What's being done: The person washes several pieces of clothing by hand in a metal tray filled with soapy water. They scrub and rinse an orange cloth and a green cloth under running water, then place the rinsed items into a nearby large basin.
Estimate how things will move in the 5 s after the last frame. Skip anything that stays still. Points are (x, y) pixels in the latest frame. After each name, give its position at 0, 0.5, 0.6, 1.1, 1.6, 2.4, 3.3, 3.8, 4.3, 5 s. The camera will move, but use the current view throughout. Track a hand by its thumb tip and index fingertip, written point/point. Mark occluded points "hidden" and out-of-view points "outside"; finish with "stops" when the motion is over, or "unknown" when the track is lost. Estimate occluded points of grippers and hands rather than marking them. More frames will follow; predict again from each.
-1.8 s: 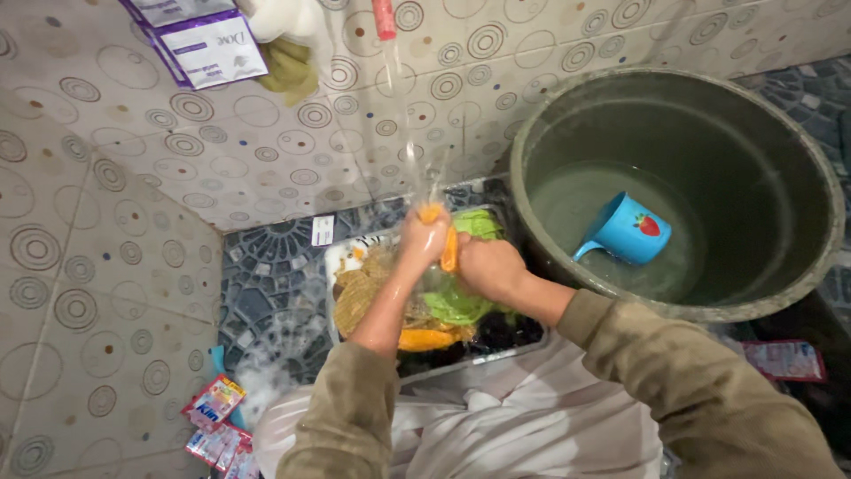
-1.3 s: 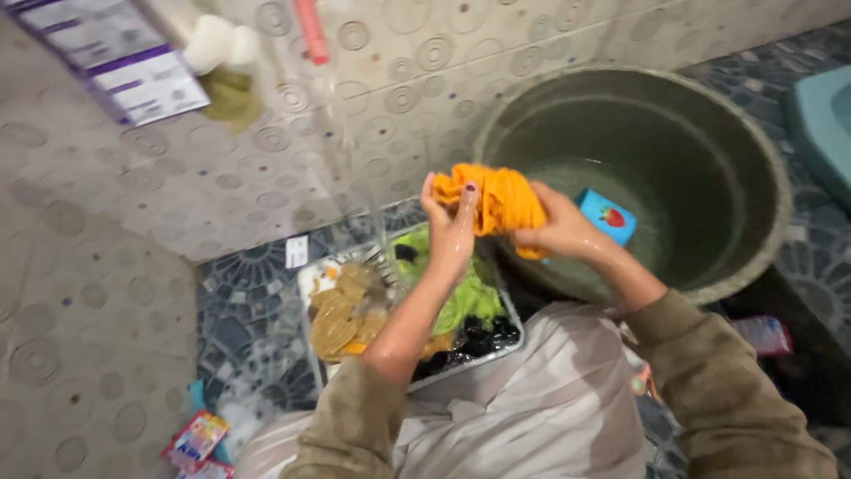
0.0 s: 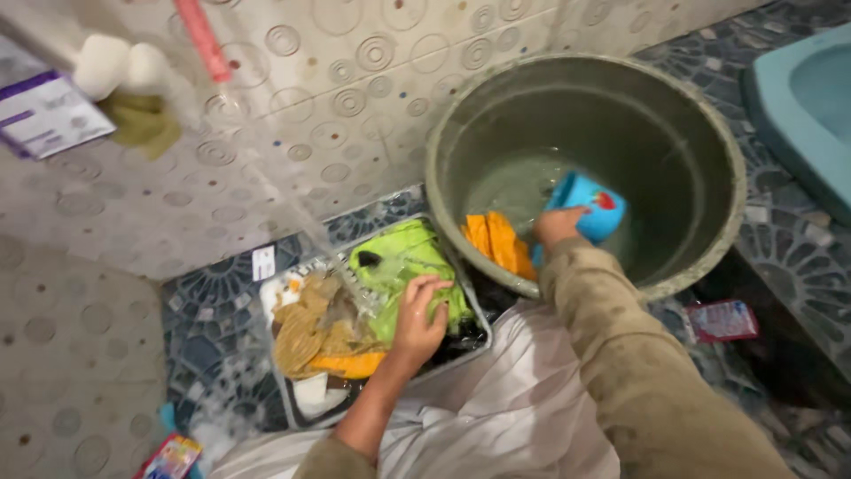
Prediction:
blue plastic dipper with strawberry print: (586, 208) (521, 223) stops
tan garment with orange trim: (319, 335) (314, 323) (317, 323) (334, 327) (328, 333) (346, 330) (348, 317) (336, 308) (335, 297) (332, 304)
left hand: (443, 305)/(447, 284) (395, 341)/(386, 320) (400, 335)/(388, 319) (340, 327)/(328, 318) (296, 289)/(297, 295) (307, 289)/(320, 287) (304, 302)/(325, 295) (335, 286)/(334, 272) (302, 291)/(289, 275) (310, 273)/(301, 282)
right hand: (535, 236)/(547, 230) (476, 209)/(473, 199) (419, 275)/(413, 262) (387, 339)/(378, 322) (351, 323)/(342, 299) (330, 267)/(330, 264) (339, 299)/(334, 259) (345, 271)/(345, 279) (335, 286)/(337, 251) (342, 268)/(327, 262)

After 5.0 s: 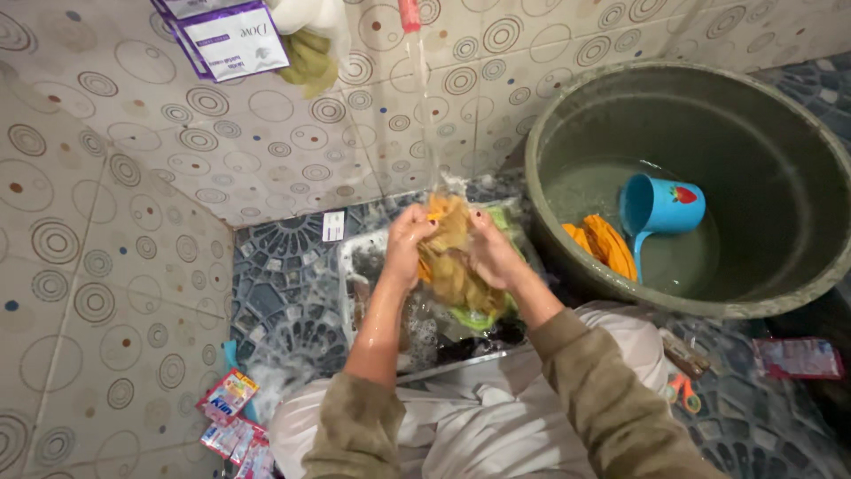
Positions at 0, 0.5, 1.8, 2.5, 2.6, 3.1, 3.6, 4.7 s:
tan garment with orange trim: (451, 257) (457, 278) (451, 272) (463, 232) (457, 229) (460, 256) (456, 226) (457, 231)
left hand: (434, 225)/(423, 231) (446, 239)/(440, 231) (429, 235)/(431, 228) (416, 223)/(421, 207) (408, 212)/(408, 191) (439, 214)/(443, 199) (429, 223)/(428, 209) (447, 247)/(449, 235)
right hand: (470, 224)/(453, 217) (428, 227)/(436, 228) (472, 179)/(475, 177) (484, 176)/(483, 139) (458, 198)/(457, 165) (454, 214)/(449, 199) (444, 205)/(448, 171) (449, 192)/(440, 162)

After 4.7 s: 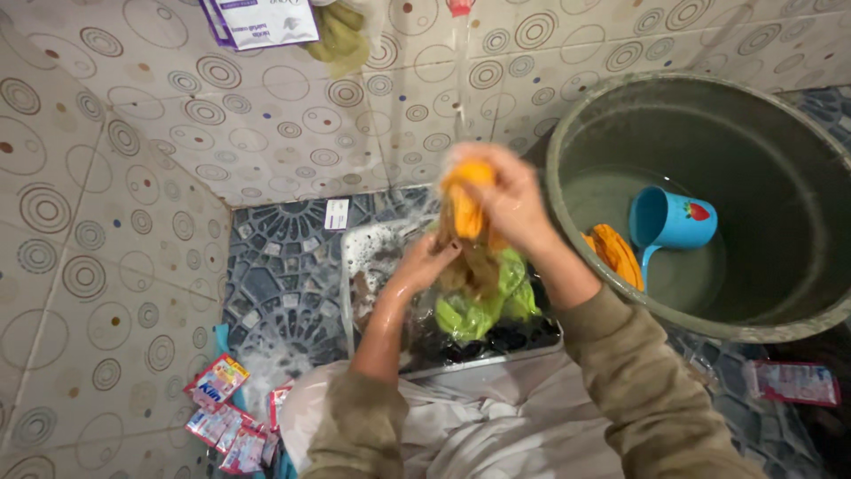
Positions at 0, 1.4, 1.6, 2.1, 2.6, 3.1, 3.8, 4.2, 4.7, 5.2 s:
tan garment with orange trim: (471, 229) (464, 246) (468, 221) (461, 233) (474, 235) (464, 244) (465, 257) (465, 261) (457, 265) (467, 257)
left hand: (456, 244)/(458, 232) (448, 198)/(446, 191) (437, 203)/(436, 198) (433, 200)/(441, 199) (421, 197)/(413, 205) (448, 222)/(445, 215) (438, 208)/(454, 208) (482, 247)/(478, 222) (433, 205)/(443, 206) (441, 217)/(459, 220)
right hand: (470, 188)/(464, 156) (460, 218)/(462, 181) (475, 182)/(479, 161) (479, 205)/(484, 180) (469, 187)/(475, 171) (474, 244)/(476, 202) (423, 256)/(436, 256) (488, 194)/(456, 205) (445, 207)/(452, 209) (465, 195)/(452, 174)

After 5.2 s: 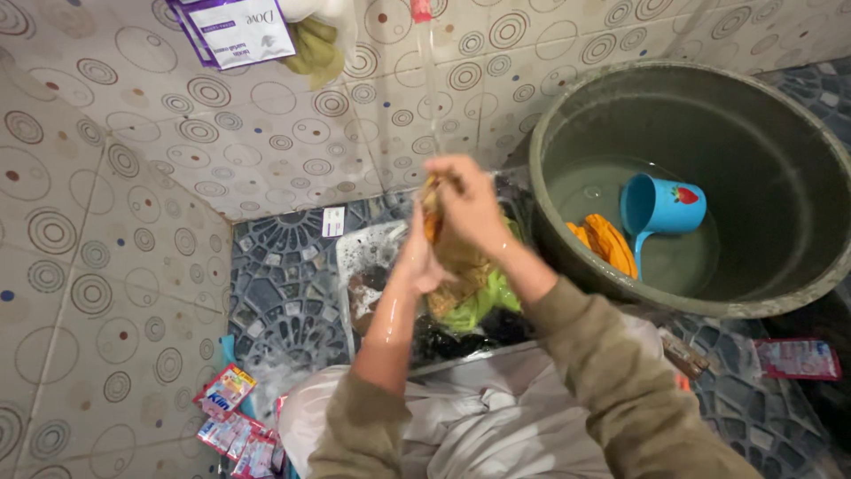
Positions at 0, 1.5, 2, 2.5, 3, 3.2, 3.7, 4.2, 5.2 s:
tan garment with orange trim: (451, 246) (458, 267) (455, 261) (435, 256) (448, 259) (434, 263) (451, 260) (451, 268) (459, 264)
left hand: (424, 209)/(443, 211) (475, 230)/(462, 205) (421, 203)/(433, 191) (415, 200)/(430, 203) (418, 201)/(409, 199) (415, 196)/(438, 210) (463, 228)/(450, 225) (417, 195)/(432, 194) (438, 206)/(437, 204)
right hand: (442, 184)/(427, 165) (465, 189)/(453, 185) (439, 182)/(446, 188) (415, 235)/(433, 231) (447, 208)/(441, 194) (428, 242)/(423, 234) (455, 188)/(440, 183) (432, 201)/(424, 193) (456, 202)/(439, 203)

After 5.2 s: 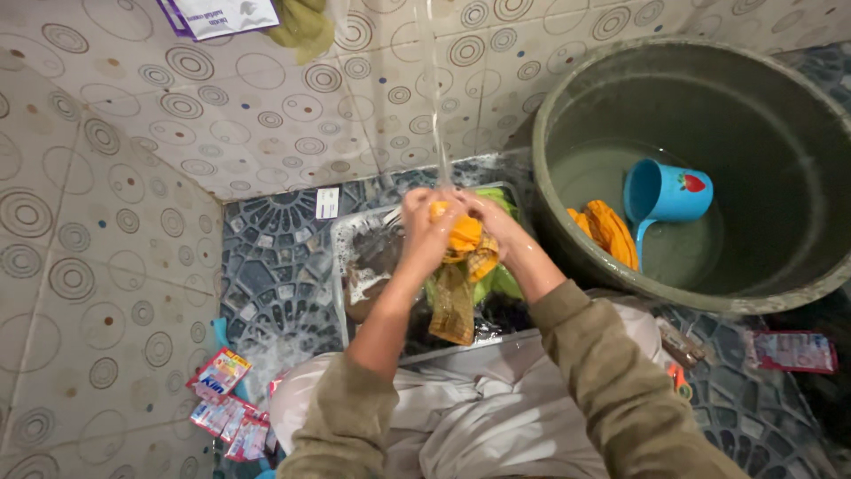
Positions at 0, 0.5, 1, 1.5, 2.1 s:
tan garment with orange trim: (459, 259) (440, 230) (451, 220) (456, 264) (461, 252)
left hand: (440, 199)/(439, 196) (407, 170)/(422, 173) (407, 188)/(409, 148) (436, 223)/(430, 174) (440, 208)/(437, 196)
right hand: (459, 195)/(441, 196) (453, 197)/(442, 204) (491, 171)/(491, 161) (454, 228)/(447, 212) (490, 197)/(495, 180)

